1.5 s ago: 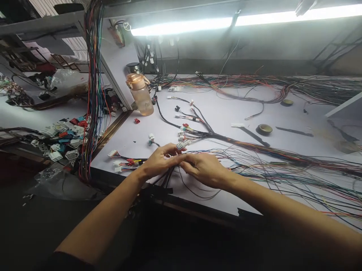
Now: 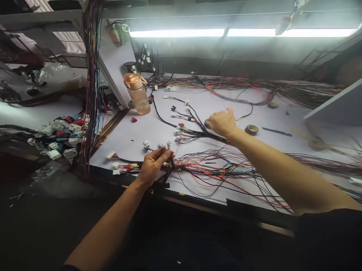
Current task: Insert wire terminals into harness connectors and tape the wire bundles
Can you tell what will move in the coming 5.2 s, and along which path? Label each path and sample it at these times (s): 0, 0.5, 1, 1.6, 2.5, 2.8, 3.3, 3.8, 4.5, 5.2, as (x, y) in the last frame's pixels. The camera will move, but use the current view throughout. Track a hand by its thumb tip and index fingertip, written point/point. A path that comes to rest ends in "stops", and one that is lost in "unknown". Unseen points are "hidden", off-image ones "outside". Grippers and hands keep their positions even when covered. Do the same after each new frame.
multicolored wire harness with connectors: (170, 163) (171, 165) (175, 158) (181, 147) (176, 158) (175, 158) (171, 160) (175, 163) (167, 163) (178, 164)
left hand: (170, 151)/(172, 152) (167, 170)/(165, 159) (164, 170)/(168, 168) (175, 148)/(177, 144) (173, 163)/(167, 156) (172, 162)/(167, 157) (167, 160)/(167, 161) (167, 161)/(165, 163) (166, 165)/(165, 166) (167, 162)/(167, 162)
right hand: (207, 122)/(209, 125) (169, 161)/(169, 169) (177, 156)/(173, 160) (187, 147)/(185, 154) (182, 159)/(176, 152) (175, 163)/(176, 145) (170, 155)/(172, 156) (181, 149)/(177, 152) (164, 158)/(168, 157) (179, 144)/(181, 158)

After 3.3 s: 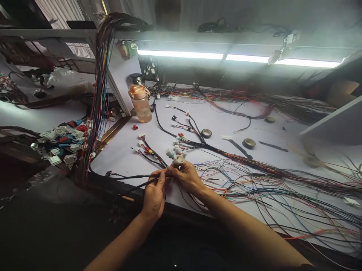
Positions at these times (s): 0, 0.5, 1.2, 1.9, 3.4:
multicolored wire harness with connectors: (169, 172) (173, 175) (165, 175) (175, 176) (186, 167)
left hand: (165, 172)/(165, 173) (165, 173)/(163, 175) (164, 177)/(163, 177) (165, 174)/(165, 173) (147, 115)/(145, 111)
right hand: (168, 167)/(170, 168) (179, 162)/(176, 164) (163, 169)/(166, 168) (178, 157)/(179, 170) (191, 142)/(189, 157)

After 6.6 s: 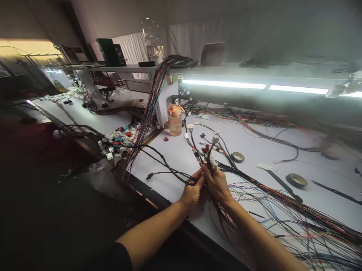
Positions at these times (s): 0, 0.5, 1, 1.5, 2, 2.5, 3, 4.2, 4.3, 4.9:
multicolored wire harness with connectors: (205, 172) (208, 175) (204, 180) (205, 179) (206, 178) (209, 180) (208, 180) (207, 177) (208, 177) (204, 180)
left hand: (206, 175)/(208, 166) (209, 180)/(203, 164) (207, 181)/(197, 164) (204, 177)/(199, 165) (204, 176)/(202, 165) (206, 177)/(203, 167) (208, 180)/(202, 165) (202, 167)/(202, 164) (201, 164)/(202, 162) (198, 169)/(201, 170)
right hand: (202, 165)/(200, 163) (203, 164)/(200, 168) (203, 178)/(202, 170) (204, 183)/(199, 176) (208, 178)/(207, 172) (212, 179)/(209, 171) (210, 178)/(206, 172) (207, 180)/(211, 181) (209, 180)/(215, 182) unknown

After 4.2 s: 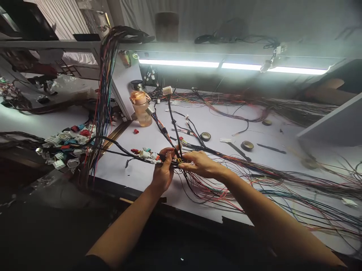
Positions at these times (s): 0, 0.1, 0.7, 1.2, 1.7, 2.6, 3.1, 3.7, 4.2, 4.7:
multicolored wire harness with connectors: (178, 162) (179, 162) (175, 165) (178, 167) (175, 166) (182, 165) (185, 167) (184, 166) (186, 168) (193, 164)
left hand: (171, 153)/(172, 151) (169, 151)/(171, 148) (168, 156)/(172, 156) (174, 166)/(172, 159) (177, 165)/(176, 154) (177, 166)/(176, 161) (178, 168)/(176, 162) (179, 168)/(178, 162) (172, 165)/(168, 157) (176, 156)/(169, 139)

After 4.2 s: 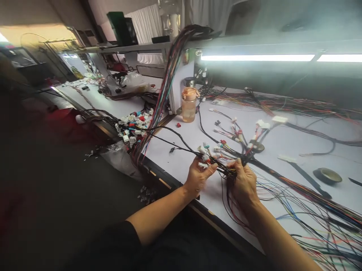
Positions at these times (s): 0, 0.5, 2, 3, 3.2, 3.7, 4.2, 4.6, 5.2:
multicolored wire harness with connectors: (229, 172) (245, 170) (238, 168) (237, 169) (239, 169) (238, 169) (239, 168) (238, 168) (232, 173)
left hand: (217, 164)/(212, 155) (235, 156)/(225, 136) (190, 153)/(191, 152) (172, 134)/(169, 127) (183, 138)/(181, 137) (220, 169)/(213, 164) (224, 177)/(218, 168) (219, 172)/(216, 168) (219, 156)/(214, 154)
right hand: (237, 159)/(229, 166) (256, 157)/(248, 162) (245, 154)/(235, 160) (240, 159)/(232, 164) (242, 157)/(233, 163) (243, 157)/(234, 162) (243, 157)/(234, 162) (245, 158)/(235, 163) (240, 168)/(233, 171)

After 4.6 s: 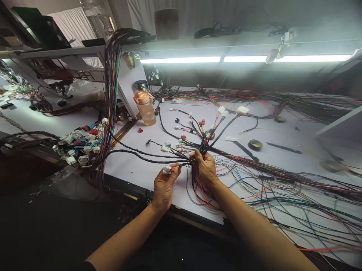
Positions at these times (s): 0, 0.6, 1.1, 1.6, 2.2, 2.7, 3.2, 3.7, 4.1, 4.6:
multicolored wire harness with connectors: (193, 160) (189, 167) (194, 168) (194, 168) (192, 167) (184, 167) stops
black tape roll: (209, 135) (209, 135) (209, 135) (209, 135) (209, 135) (209, 135) (210, 133) (216, 129) (218, 127) (218, 127)
short black cable with white connector: (191, 117) (191, 117) (191, 117) (191, 117) (191, 117) (191, 117) (191, 117) (191, 117) (193, 116) (205, 113)
left hand: (178, 170)/(175, 166) (177, 155)/(174, 153) (180, 154)/(184, 158) (181, 154)/(186, 159) (182, 155)/(187, 154) (178, 158)/(176, 148) (180, 157)/(178, 149) stops
right hand: (196, 150)/(192, 156) (194, 160)/(191, 164) (201, 163)/(197, 164) (201, 162)/(197, 163) (197, 160)/(194, 161) (199, 138)/(200, 144) (204, 136)/(206, 137) (213, 132)/(214, 132) (204, 133)/(207, 133) (204, 133)/(208, 132)

